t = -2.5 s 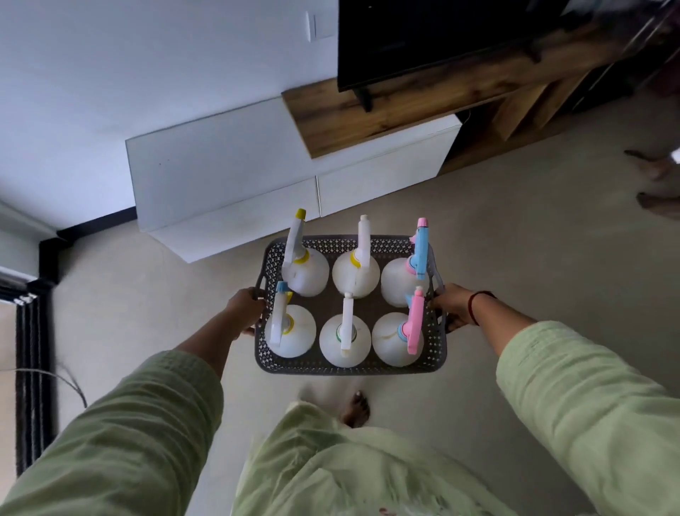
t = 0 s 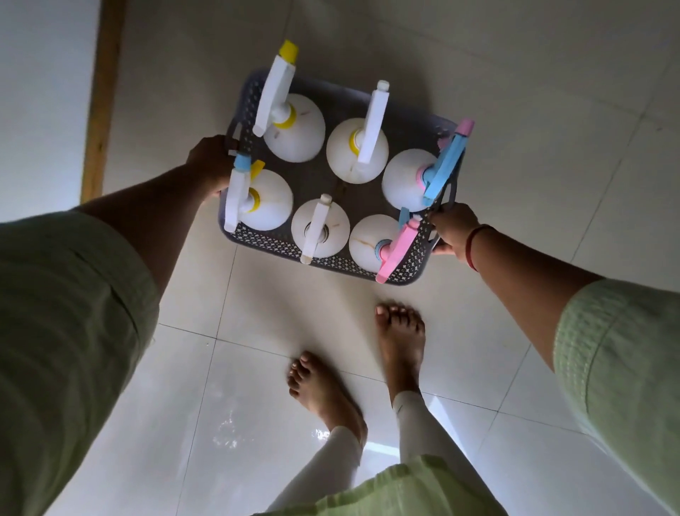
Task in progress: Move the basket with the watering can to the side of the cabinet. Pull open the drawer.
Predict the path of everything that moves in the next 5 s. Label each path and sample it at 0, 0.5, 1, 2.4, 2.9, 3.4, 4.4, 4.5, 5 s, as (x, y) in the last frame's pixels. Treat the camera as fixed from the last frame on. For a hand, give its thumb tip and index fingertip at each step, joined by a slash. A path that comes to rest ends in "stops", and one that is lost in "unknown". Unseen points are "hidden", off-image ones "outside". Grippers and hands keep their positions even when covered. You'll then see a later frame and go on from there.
white cabinet drawer: (35, 292) (35, 292) (35, 292) (35, 292) (15, 438) (34, 417) (193, 435) (208, 440) (213, 459)
left hand: (309, 312)/(296, 303) (256, 239)/(240, 218) (128, 345)/(117, 325) outside unknown
right hand: (381, 328)/(390, 322) (469, 231)/(467, 235) (351, 346)/(348, 354) outside outside outside (40, 396)/(91, 378) (65, 392)/(91, 396) (100, 385)/(102, 410)

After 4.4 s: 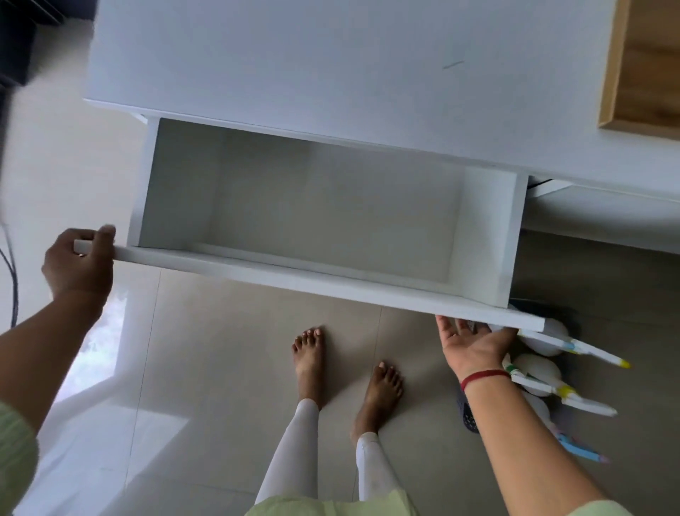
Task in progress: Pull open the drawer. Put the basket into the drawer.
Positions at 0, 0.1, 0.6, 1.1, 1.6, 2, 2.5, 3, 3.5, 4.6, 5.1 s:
gray plastic basket of spray bottles: (526, 372) (526, 372) (526, 372) (526, 372) (526, 372) (526, 372) (526, 372) (517, 368) (526, 375) outside outside
white cabinet drawer: (313, 279) (314, 292) (313, 305) (277, 306) (311, 326) stops
left hand: (320, 331)/(315, 308) (272, 307)/(266, 285) (153, 249)/(135, 239) (413, 303)/(399, 269) (566, 387)/(578, 348) (589, 405)/(606, 359) (543, 320)/(557, 295) (526, 309)/(532, 295) (536, 313)/(540, 301) outside (456, 220)/(497, 212)
right hand: (506, 305)/(474, 295) (507, 314)/(475, 304) (504, 324)/(475, 315) (494, 334)/(484, 334) (516, 410)/(506, 405) (549, 478)/(532, 470) (527, 467)/(515, 468) (501, 427)/(497, 427) (508, 443)/(506, 441) outside outside

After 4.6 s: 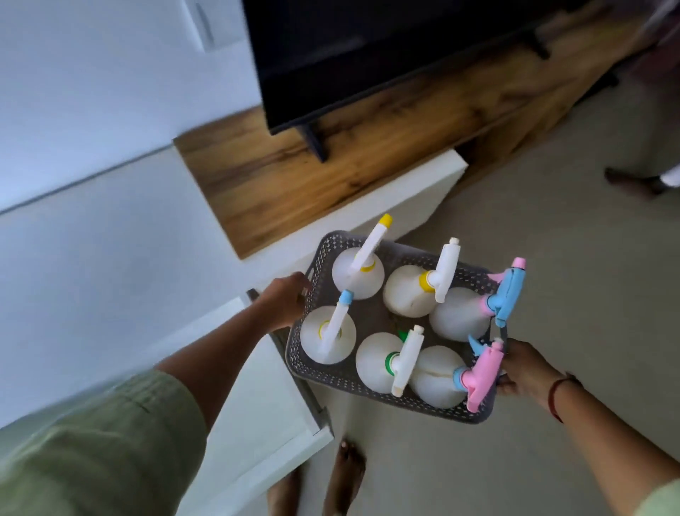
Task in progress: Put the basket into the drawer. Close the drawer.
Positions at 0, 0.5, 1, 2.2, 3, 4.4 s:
gray plastic basket of spray bottles: (395, 327) (241, 379) (69, 465) (133, 427) (134, 428) (12, 425)
white cabinet drawer: (239, 468) (239, 468) (239, 468) (239, 468) (239, 468) (258, 510)
left hand: (300, 295)/(309, 288) (130, 398)/(147, 379) outside/(6, 496) (100, 467)/(100, 459) (106, 472)/(107, 462) outside
right hand: (491, 357)/(481, 355) (374, 345)/(368, 347) (245, 385)/(247, 388) (253, 384)/(246, 388) (247, 381)/(251, 377) (308, 421)/(326, 426)

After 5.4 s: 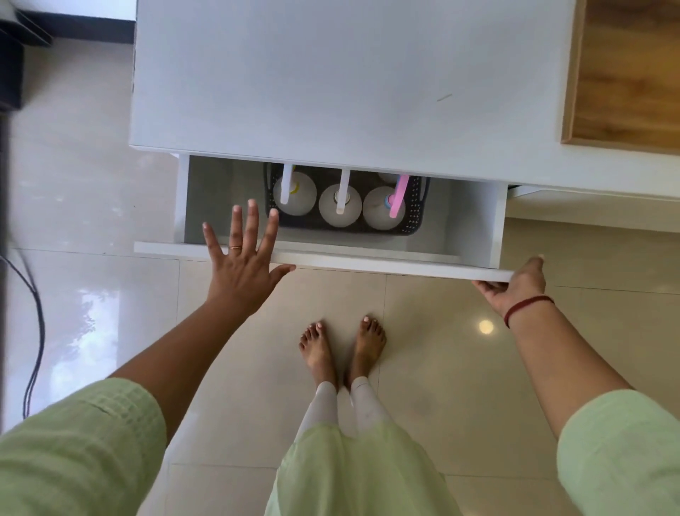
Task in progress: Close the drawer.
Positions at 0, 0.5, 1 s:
white cabinet drawer: (329, 260) (336, 204) (341, 181)
left hand: (295, 261)/(267, 209) (299, 198)/(276, 144) (300, 179)/(281, 127)
right hand: (536, 253)/(508, 267) (545, 197)/(491, 210) (563, 175)/(498, 178)

